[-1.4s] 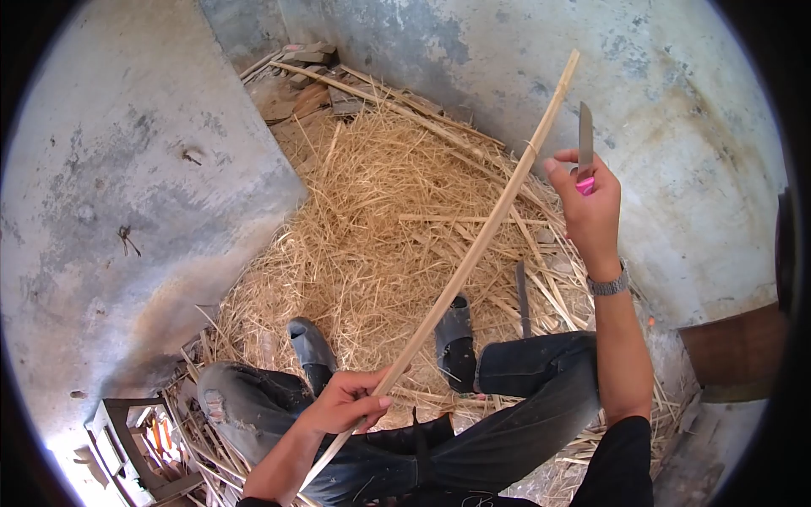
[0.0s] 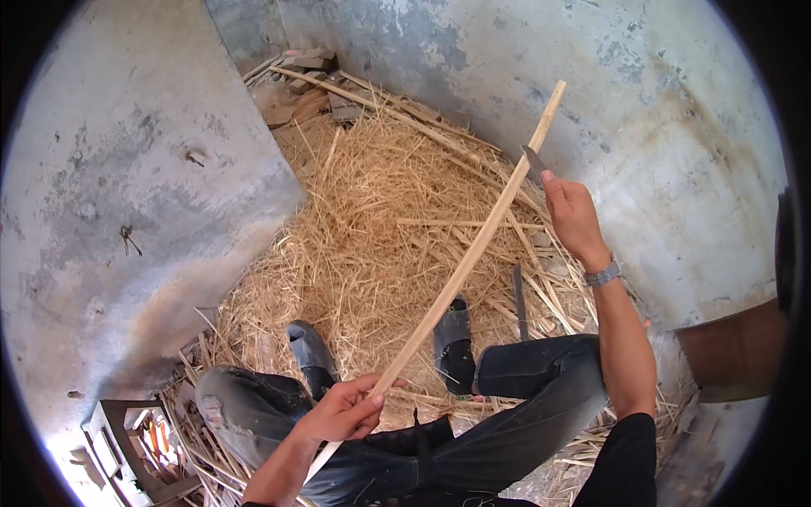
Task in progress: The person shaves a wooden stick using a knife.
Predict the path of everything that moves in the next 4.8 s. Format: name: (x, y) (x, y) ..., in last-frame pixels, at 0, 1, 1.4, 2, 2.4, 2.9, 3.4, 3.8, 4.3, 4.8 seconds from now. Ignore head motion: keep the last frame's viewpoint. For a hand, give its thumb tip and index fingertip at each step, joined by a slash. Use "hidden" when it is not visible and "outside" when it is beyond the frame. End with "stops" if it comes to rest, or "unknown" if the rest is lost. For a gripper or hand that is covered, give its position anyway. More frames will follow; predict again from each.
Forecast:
long wooden stick: (450, 290) (451, 280) (442, 283) (430, 276) (421, 269) (429, 272) (422, 266) (432, 267) (464, 282) (431, 293)
knife with pink handle: (545, 176) (534, 160) (513, 180) (475, 218) (443, 232) (480, 194) (436, 254) (485, 221) (554, 171) (479, 201)
left hand: (382, 396)/(401, 381) (380, 386)/(402, 374) (378, 388)/(397, 374) (371, 381)/(390, 368) (370, 375)/(389, 360) (374, 378)/(393, 362) (372, 371)/(391, 355) (375, 381)/(393, 362) (392, 409)/(405, 377) (387, 387)/(391, 356)
right hand: (546, 174)/(552, 208) (535, 160)/(542, 195) (517, 176)/(530, 211) (483, 213)/(502, 245) (456, 235)/(464, 260) (478, 208)/(478, 235) (440, 260)/(443, 270) (448, 231)/(469, 237) (527, 159)/(528, 187) (482, 200)/(489, 224)

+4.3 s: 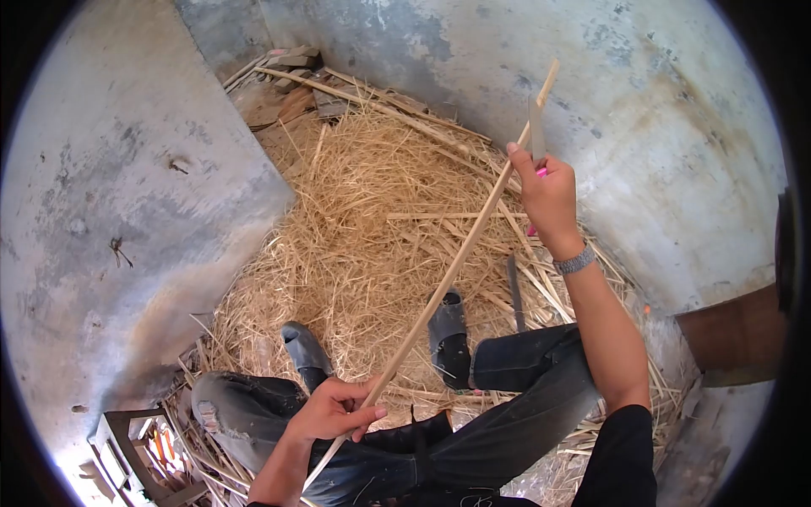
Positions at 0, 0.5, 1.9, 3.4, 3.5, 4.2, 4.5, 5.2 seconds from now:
long wooden stick: (449, 279) (416, 291) (381, 278) (372, 292) (379, 292) (377, 280) (382, 282) (406, 287)
knife with pink handle: (540, 158) (461, 193) (404, 241) (396, 282) (377, 335) (380, 330) (386, 298) (482, 167)
left hand: (381, 410)/(394, 378) (376, 388)/(379, 357) (363, 367)/(360, 361) (347, 364)/(365, 358) (352, 363)/(368, 355) (345, 369)/(366, 362) (347, 371)/(367, 366) (363, 381)/(376, 368)
right hand: (510, 148)/(513, 176) (464, 192)/(474, 217) (404, 256)/(408, 264) (389, 296)/(410, 290) (378, 331)/(401, 320) (386, 320)/(405, 314) (387, 307)/(408, 300) (474, 166)/(480, 181)

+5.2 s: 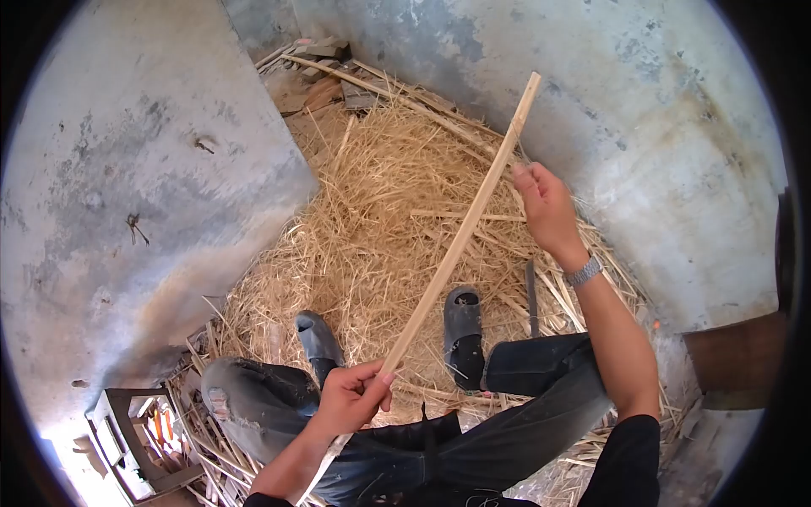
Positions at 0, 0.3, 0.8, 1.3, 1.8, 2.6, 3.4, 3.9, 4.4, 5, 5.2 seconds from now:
long wooden stick: (437, 283) (440, 286) (426, 297) (400, 295) (415, 292) (414, 296) (463, 309) (387, 355) (382, 355) (381, 359) (381, 362)
knife with pink handle: (521, 170) (497, 220) (456, 260) (430, 290) (416, 313) (456, 249) (576, 167) (423, 311) (409, 322) (407, 330) (412, 317)
left hand: (387, 375)/(400, 363) (394, 377)/(396, 360) (403, 375)/(405, 339) (382, 368)/(386, 332) (386, 372)/(391, 334) (381, 376)/(388, 340) (400, 407)/(412, 364) (395, 357)/(406, 326) (394, 354)/(400, 326) (394, 365)/(390, 326) (395, 360)/(388, 322)
right hand: (514, 168)/(516, 183) (453, 228)/(475, 215) (421, 278)/(445, 253) (416, 304)/(442, 303) (411, 325)/(436, 317) (459, 251)/(479, 263) (548, 155)/(539, 160) (413, 329)/(428, 323) (402, 334)/(428, 326) (400, 339)/(426, 336) (405, 325)/(432, 321)

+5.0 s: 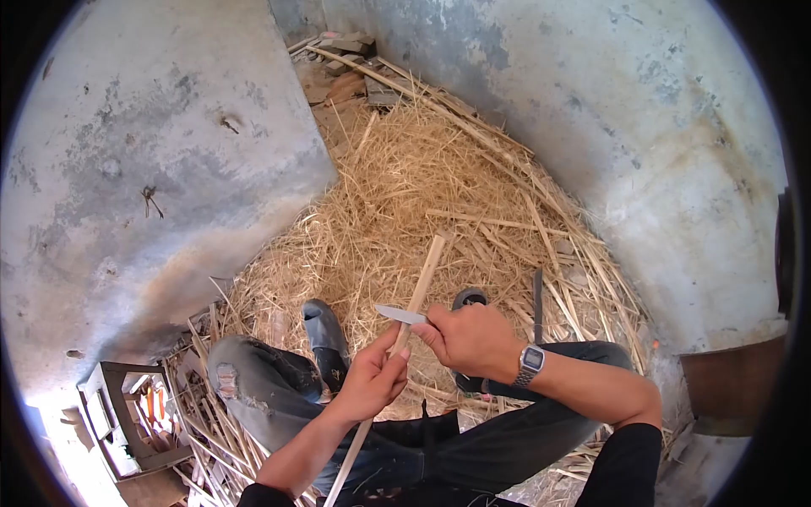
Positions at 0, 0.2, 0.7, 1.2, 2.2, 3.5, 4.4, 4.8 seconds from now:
knife with pink handle: (424, 321) (430, 309) (447, 284) (454, 259) (433, 280) (435, 282) (416, 323) (438, 277)
left hand: (408, 355)/(406, 317) (409, 351)/(404, 313) (407, 353)/(403, 322) (411, 352)/(407, 324) (407, 342)/(402, 311) (399, 344)/(396, 314) stops
right hand: (417, 329)/(442, 329) (423, 316)/(448, 315) (443, 293)/(459, 296) (459, 263)/(471, 275) (431, 291)/(437, 315) (430, 292)/(451, 293) (413, 327)/(437, 332) (434, 284)/(458, 293)

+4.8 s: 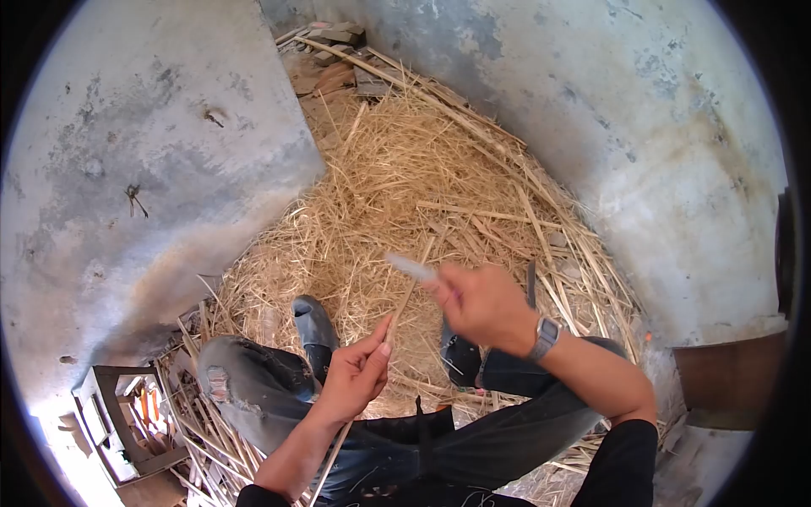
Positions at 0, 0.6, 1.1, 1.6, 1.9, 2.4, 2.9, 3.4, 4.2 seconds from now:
knife with pink handle: (432, 276) (424, 285) (416, 317) (445, 259) (444, 257) (449, 253) (412, 287) (405, 314) (409, 303)
left hand: (390, 347)/(391, 317) (376, 348)/(385, 325) (389, 353)/(383, 320) (387, 358)/(381, 329) (380, 356)/(377, 330) (387, 358)/(383, 326) (387, 350)/(384, 320) (392, 351)/(396, 323) (385, 345)/(397, 316)
right hand: (429, 284)/(453, 292) (424, 291)/(444, 299) (411, 325)/(436, 325) (437, 268)/(457, 274) (442, 262)/(462, 274) (451, 258)/(460, 272) (416, 298)/(432, 299) (406, 319)/(420, 328) (411, 307)/(416, 326)

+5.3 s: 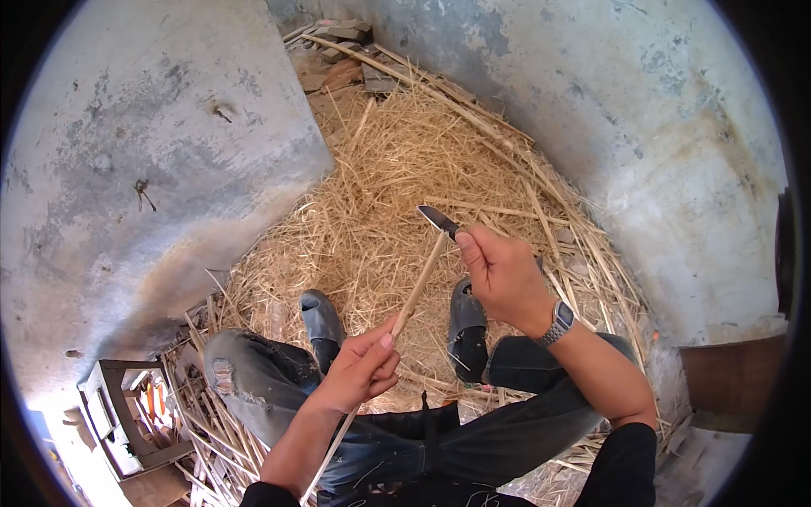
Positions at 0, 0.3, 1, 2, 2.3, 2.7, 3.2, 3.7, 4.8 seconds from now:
long wooden stick: (385, 351) (387, 348) (390, 350) (387, 354) (383, 354) (379, 359) (370, 362) (370, 359) (378, 362)
knife with pink handle: (456, 232) (406, 305) (457, 225) (488, 214) (435, 282) (413, 327) (479, 217) (422, 295) (408, 327)
left hand: (390, 337)/(410, 313) (393, 335)/(408, 311) (391, 339)/(411, 318) (385, 337)/(414, 349) (387, 331)/(408, 338) (394, 335)/(402, 336) (381, 342)/(392, 354) (384, 337)/(392, 349) (382, 333)/(385, 356)
right hand: (460, 242)/(472, 256) (415, 310)/(429, 309) (463, 232)/(468, 241) (485, 228)/(486, 238) (431, 297)/(445, 293) (406, 339)/(428, 328) (477, 225)/(491, 241) (421, 304)/(444, 304) (410, 319)/(433, 320)

